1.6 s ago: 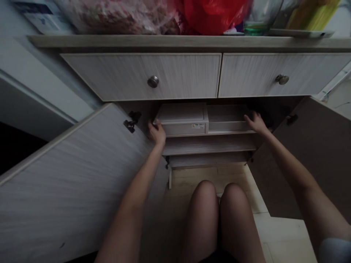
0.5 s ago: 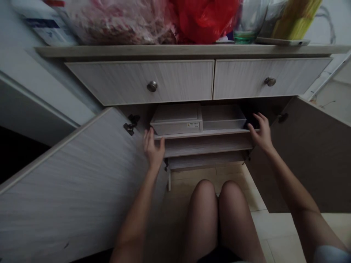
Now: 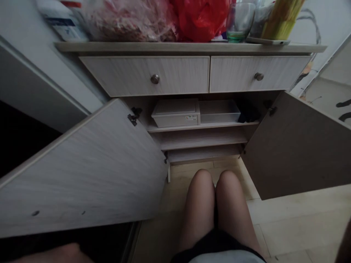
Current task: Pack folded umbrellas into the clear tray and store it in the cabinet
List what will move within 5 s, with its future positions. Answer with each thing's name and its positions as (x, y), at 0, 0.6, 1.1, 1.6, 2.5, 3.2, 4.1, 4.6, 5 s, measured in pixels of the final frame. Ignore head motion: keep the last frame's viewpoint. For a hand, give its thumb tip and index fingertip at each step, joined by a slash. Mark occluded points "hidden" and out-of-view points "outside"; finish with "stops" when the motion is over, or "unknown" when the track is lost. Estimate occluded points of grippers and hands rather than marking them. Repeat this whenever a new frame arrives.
left cabinet door: (101, 172) (119, 170) (163, 144) (173, 134) (170, 129) stops
right cabinet door: (293, 150) (283, 147) (254, 128) (243, 128) (241, 126) (241, 125) (244, 128) stops

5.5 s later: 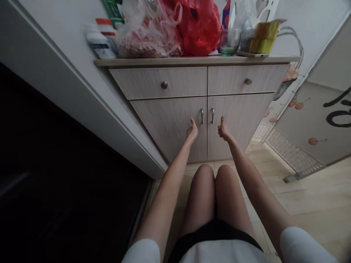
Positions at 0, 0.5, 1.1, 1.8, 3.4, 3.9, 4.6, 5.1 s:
left cabinet door: (174, 129) (174, 129) (174, 128) (176, 136) (128, 160) (120, 162) (115, 160) (115, 160)
right cabinet door: (237, 125) (237, 125) (237, 124) (241, 131) (275, 146) (286, 146) (291, 142) (291, 142)
right hand: (223, 115)/(220, 128) (220, 115)/(217, 125) (211, 114)/(209, 117) (221, 128)/(219, 131) (298, 161)/(297, 165) (321, 157)/(319, 165) (275, 139)/(274, 137) (234, 115)/(232, 113)

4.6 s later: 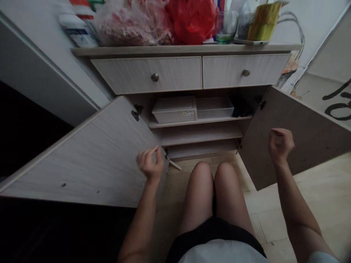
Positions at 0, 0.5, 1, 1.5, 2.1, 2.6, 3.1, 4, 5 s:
clear plastic tray: (214, 108) (216, 108) (217, 107) (220, 113) (210, 156) (210, 159) (210, 158) (208, 156) (211, 159)
navy blue folded umbrella: (236, 107) (236, 107) (236, 107) (236, 107) (236, 107) (236, 107) (236, 107) (225, 105) (204, 155)
left hand: (158, 151)/(157, 150) (200, 108)/(201, 111) (200, 108)/(201, 111) (201, 123)/(202, 124) (185, 173)/(188, 173) (187, 174)/(188, 174) (185, 165)/(187, 157) (183, 165)/(183, 157) (187, 165)/(185, 157)
right hand: (274, 134)/(272, 132) (231, 110)/(230, 108) (235, 106)/(235, 108) (247, 118)/(245, 120) (240, 164)/(239, 165) (239, 167)/(237, 169) (235, 147)/(237, 145) (229, 113)/(232, 111) (223, 155)/(214, 149)

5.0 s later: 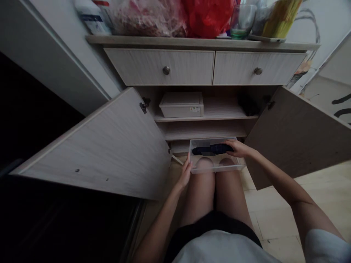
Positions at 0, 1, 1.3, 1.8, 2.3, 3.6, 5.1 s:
dark plaid folded umbrella: (246, 104) (246, 104) (245, 103) (244, 104) (239, 107) (210, 154) (215, 153)
black patterned folded umbrella: (253, 105) (253, 105) (253, 105) (253, 105) (253, 105) (253, 105) (246, 104)
right hand: (228, 152)/(220, 145) (243, 115)/(246, 111) (245, 111)/(250, 109) (240, 112)/(250, 106) (244, 114)/(247, 113) (227, 155)/(223, 151) (244, 110)/(250, 108)

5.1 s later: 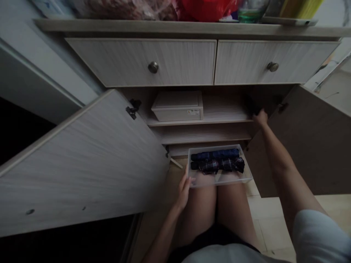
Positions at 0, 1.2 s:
black patterned folded umbrella: (253, 105) (216, 181)
right hand: (251, 112)/(257, 110) (233, 169)/(230, 162)

